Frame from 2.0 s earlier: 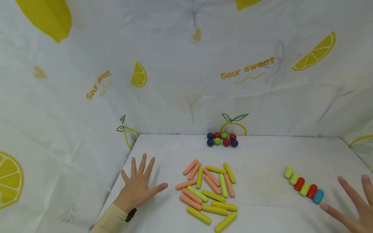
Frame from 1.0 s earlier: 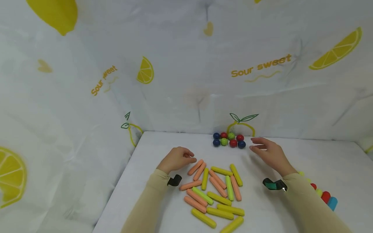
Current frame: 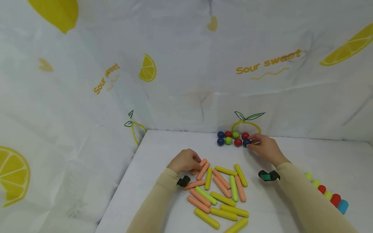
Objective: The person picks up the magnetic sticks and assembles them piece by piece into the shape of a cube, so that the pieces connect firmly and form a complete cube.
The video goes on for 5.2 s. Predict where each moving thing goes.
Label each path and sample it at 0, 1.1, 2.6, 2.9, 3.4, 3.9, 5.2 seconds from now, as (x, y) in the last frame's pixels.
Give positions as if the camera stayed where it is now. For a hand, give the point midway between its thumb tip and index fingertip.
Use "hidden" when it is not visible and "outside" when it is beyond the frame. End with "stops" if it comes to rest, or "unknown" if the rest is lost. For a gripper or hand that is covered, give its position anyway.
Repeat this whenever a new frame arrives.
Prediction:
pink magnetic stick: (199, 166) (229, 164) (251, 160) (252, 160) (253, 159) (254, 159) (265, 166)
dark blue magnetic ball: (247, 143) (247, 164) (269, 162) (270, 162) (271, 162) (272, 162) (277, 180)
dark blue magnetic ball: (220, 142) (220, 142) (220, 142) (221, 142) (220, 144) (234, 151) (255, 154)
left hand: (205, 167) (236, 166) (224, 140) (226, 142) (226, 146) (240, 152) (254, 156)
right hand: (253, 144) (252, 164) (263, 165) (264, 164) (265, 164) (265, 163) (273, 172)

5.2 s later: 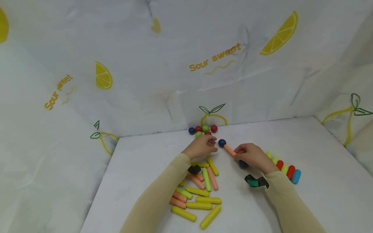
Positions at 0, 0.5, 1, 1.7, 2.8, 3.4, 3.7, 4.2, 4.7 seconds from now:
dark blue magnetic ball: (222, 143) (226, 141) (225, 141) (229, 139) stops
pink magnetic stick: (213, 178) (213, 178) (211, 181) (218, 151) (220, 141) (217, 142) stops
pink magnetic stick: (176, 173) (176, 173) (176, 173) (176, 173) (176, 173) (176, 173) (176, 173) (177, 169) (186, 158)
left hand: (222, 145) (208, 163) (219, 180) (225, 153) (225, 142) (216, 135) (198, 140) (182, 168) (192, 160)

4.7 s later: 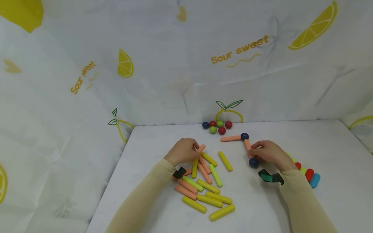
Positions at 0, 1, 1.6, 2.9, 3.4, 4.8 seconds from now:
pink magnetic stick: (199, 151) (241, 162) (241, 164) (235, 164) stops
green magnetic ball: (220, 124) (220, 124) (220, 124) (220, 124) (219, 123) (215, 153)
yellow magnetic stick: (225, 161) hidden hidden (197, 158) stops
left hand: (205, 154) (246, 164) (246, 166) (202, 156) stops
right hand: (256, 152) (256, 152) (256, 153) (230, 126) (223, 122) (219, 153)

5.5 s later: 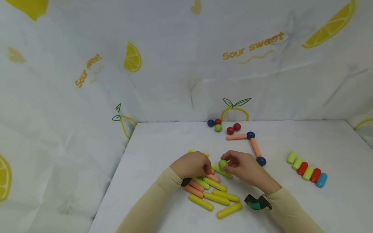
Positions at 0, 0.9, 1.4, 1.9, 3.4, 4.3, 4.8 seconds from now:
green magnetic ball: (223, 164) (228, 157) (236, 157) (256, 150) (256, 150) (225, 130) (223, 137)
pink magnetic stick: (212, 177) (210, 161) (220, 158) (236, 150) (237, 150) (225, 146) (226, 151)
green magnetic ball: (218, 128) (218, 128) (218, 128) (219, 127) (219, 150) (227, 160) (228, 162)
left hand: (213, 176) (216, 168) (225, 164) (223, 130) (226, 151) (233, 165) (232, 169)
right hand: (226, 166) (231, 159) (232, 158) (247, 151) (247, 151) (228, 131) (227, 138)

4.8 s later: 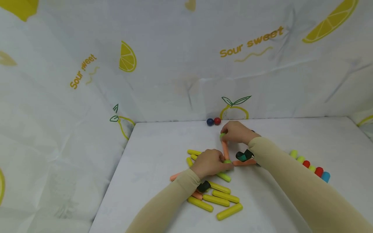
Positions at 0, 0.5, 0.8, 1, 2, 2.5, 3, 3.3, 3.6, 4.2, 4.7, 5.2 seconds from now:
left hand: (232, 169) (233, 167) (232, 167) (232, 166) (230, 167) (226, 166) (212, 169) (207, 171) (208, 172) (220, 172) stops
right hand: (226, 137) (233, 136) (235, 138) (235, 138) (241, 165) (237, 165) (248, 164) (272, 167) (310, 170) (335, 179) (329, 177) (317, 176)

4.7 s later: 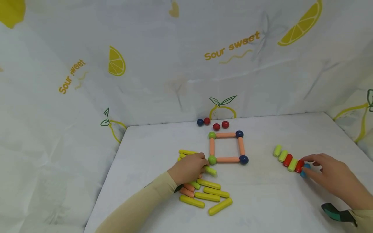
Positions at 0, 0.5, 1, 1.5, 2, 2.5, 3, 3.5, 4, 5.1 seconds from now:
long light green magnetic stick: (208, 170) (204, 166) (206, 160) (203, 158) (201, 152) (199, 151) (210, 152) (226, 142) (224, 145) (223, 146)
short light green magnetic stick: (293, 165) (293, 165) (248, 150) (224, 153) (224, 151) (221, 150) (226, 144) (234, 132) (234, 135) (232, 139)
left hand: (211, 170) (210, 169) (213, 165) (211, 163) (209, 157) (208, 156) (216, 159) (229, 151) (227, 153) (225, 155)
right hand: (310, 168) (299, 167) (250, 153) (229, 154) (227, 153) (226, 153) (231, 145) (239, 130) (241, 133) (242, 134)

